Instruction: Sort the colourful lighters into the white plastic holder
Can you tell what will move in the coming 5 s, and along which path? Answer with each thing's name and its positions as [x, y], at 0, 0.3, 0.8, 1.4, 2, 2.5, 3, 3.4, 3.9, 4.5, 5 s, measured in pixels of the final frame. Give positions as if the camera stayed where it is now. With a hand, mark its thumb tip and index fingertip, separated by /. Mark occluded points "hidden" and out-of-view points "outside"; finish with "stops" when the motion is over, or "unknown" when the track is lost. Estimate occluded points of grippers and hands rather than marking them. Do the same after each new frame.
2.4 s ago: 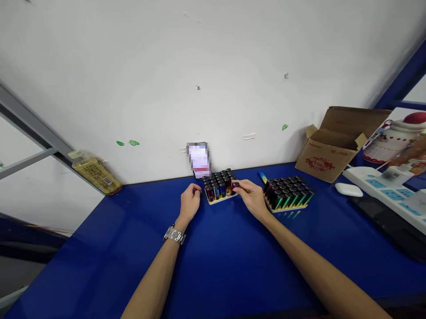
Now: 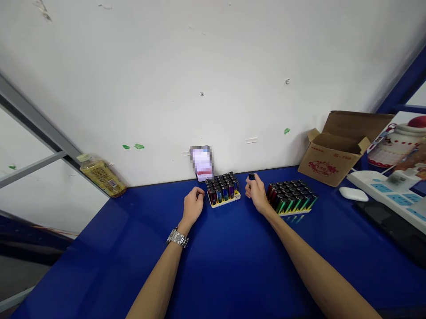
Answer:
white holder with multicoloured lighters: [223, 190] [223, 190] [223, 190] [223, 190] [223, 190] [223, 190] [222, 189] [225, 190] [245, 176] [249, 175] [249, 175]
white holder with green and red lighters: [292, 198] [292, 198] [292, 198] [292, 198] [292, 198] [292, 198] [292, 198] [288, 199] [279, 200] [277, 201] [234, 206]
blue gradient lighter: [252, 179] [253, 184] [250, 186] [250, 186] [241, 182] [239, 188] hidden hidden hidden hidden hidden
left hand: [200, 194]/[205, 194] [200, 194]/[205, 194] [200, 195]/[205, 195] [200, 195]/[205, 195] [200, 195]/[205, 195] [201, 194]/[205, 195] [221, 205]/[208, 181] [225, 203]/[213, 179] [246, 191]/[234, 169] [247, 192]/[243, 183] [243, 217]/[225, 194]
right hand: [248, 178]/[248, 182] [253, 177]/[252, 188] [249, 178]/[249, 190] [250, 177]/[249, 189] [243, 179]/[240, 179] [244, 184]/[237, 186] [249, 180]/[241, 180] [281, 191]/[277, 179] [278, 208]/[272, 183] [277, 208]/[279, 183] [238, 212]/[240, 187]

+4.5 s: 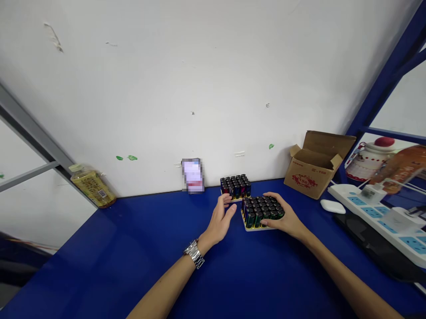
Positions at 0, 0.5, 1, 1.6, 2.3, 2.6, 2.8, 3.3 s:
white holder with multicoloured lighters: [236, 188] [236, 188] [232, 186] [249, 189] [256, 186] stops
white holder with green and red lighters: [262, 214] [220, 219] [209, 219] [209, 219] [219, 208] [227, 204] stops
left hand: [233, 204]/[230, 196] [228, 229]/[212, 206] [213, 225]/[199, 206] [212, 226]/[199, 207] [223, 217]/[209, 199] [229, 212]/[217, 194] [230, 213]/[215, 190] [227, 215]/[218, 197]
right hand: [261, 220]/[263, 196] [222, 224]/[227, 199] [218, 189]/[220, 180] [236, 185]/[235, 179] [221, 215]/[223, 192] [226, 206]/[231, 188] stops

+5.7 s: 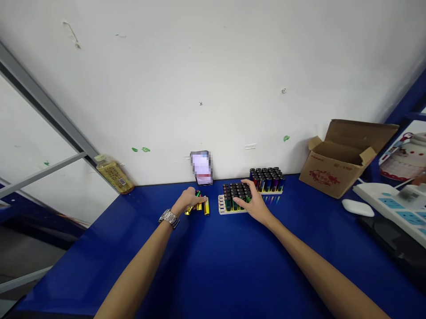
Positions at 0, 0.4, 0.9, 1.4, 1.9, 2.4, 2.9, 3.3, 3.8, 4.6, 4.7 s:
left hand: [209, 199]/[197, 197] [212, 208]/[200, 202] [199, 199]/[192, 202] [185, 200]/[184, 200] [199, 207]/[199, 194] [214, 208]/[213, 193] [217, 205]/[211, 184] [224, 184]/[228, 181] [223, 182]/[230, 184] [197, 183]/[198, 184] [197, 190]/[193, 189]

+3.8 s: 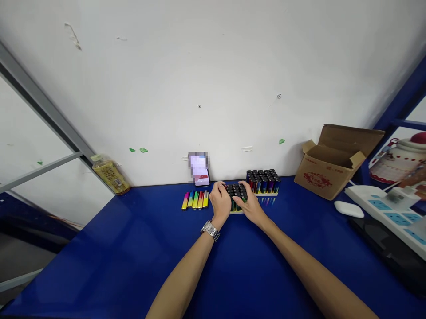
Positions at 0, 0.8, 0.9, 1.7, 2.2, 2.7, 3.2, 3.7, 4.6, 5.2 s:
white holder with green and red lighters: [234, 198] [232, 199] [232, 197] [228, 185] stops
bunch of mostly red-yellow lighters: hidden [200, 197] [197, 201] [207, 223] [210, 221] [216, 219] [216, 218] [220, 211] [221, 216] [214, 231]
left hand: [220, 184]/[227, 185] [195, 184]/[196, 185] [194, 190]/[191, 190] [209, 209]/[211, 205] [212, 211]/[212, 202] [220, 206]/[221, 199] [222, 206]/[221, 201] [217, 207]/[221, 204] [227, 226]/[221, 205] [231, 251]/[235, 227]
right hand: [232, 195]/[237, 183] [228, 202]/[237, 181] [228, 200]/[238, 180] [221, 186]/[233, 169] [220, 208]/[218, 202] [228, 213]/[225, 206] [229, 212]/[224, 208] [228, 216]/[218, 210] [227, 208]/[221, 206] [228, 203]/[224, 202]

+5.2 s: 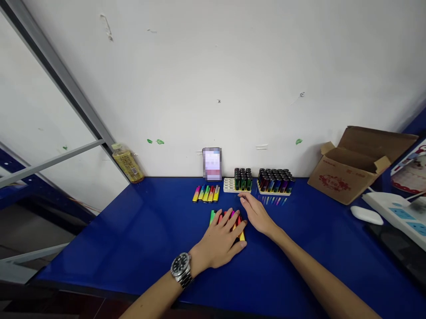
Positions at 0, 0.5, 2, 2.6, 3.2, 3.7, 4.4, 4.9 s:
white holder with green and red lighters: [238, 181] [238, 181] [238, 181] [238, 181] [238, 181] [238, 181] [240, 181] [249, 200]
bunch of mostly red-yellow lighters: [228, 223] [203, 215] [206, 210] stops
bunch of yellow-green lighters: hidden hidden hidden [232, 169] [235, 177] [237, 176] [224, 180] [218, 189]
left hand: [244, 244]/[248, 222] [215, 231]/[223, 211] [239, 185]/[242, 172] [237, 176]/[236, 167] [238, 182]/[240, 171] [244, 182]/[244, 175] [229, 172]/[226, 172] [223, 180]/[221, 181]
right hand: [242, 198]/[237, 197] [240, 199]/[235, 199] [249, 196]/[245, 188] [245, 200]/[241, 189] [246, 200]/[241, 191] [246, 200]/[241, 190] [243, 200]/[241, 190] [244, 213]/[247, 214]

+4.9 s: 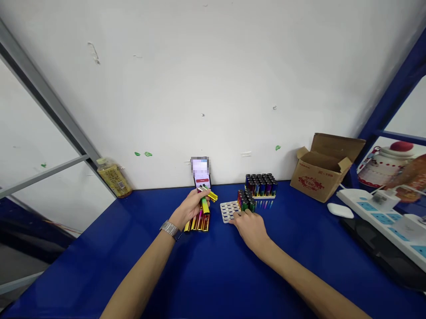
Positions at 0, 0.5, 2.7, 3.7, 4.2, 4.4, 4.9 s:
white holder with green and red lighters: [238, 206] [280, 207] stops
bunch of rainbow lighters: [196, 199] [196, 199] [196, 199] [196, 199] [202, 200] [201, 200] [206, 199]
bunch of yellow-green lighters: [207, 198] [222, 203] [225, 200] [222, 198] [219, 197] [218, 198] [223, 197]
left hand: [211, 189]/[209, 189] [230, 195]/[222, 194] [221, 194]/[218, 195] [217, 205]/[221, 204] [192, 197]/[192, 193] [193, 198]/[193, 193] [205, 194]/[206, 190]
right hand: [233, 220]/[235, 220] [258, 208]/[262, 212] [234, 203]/[230, 197] [226, 201]/[222, 192] [211, 203]/[215, 191] [211, 203]/[214, 192] [222, 199]/[223, 192]

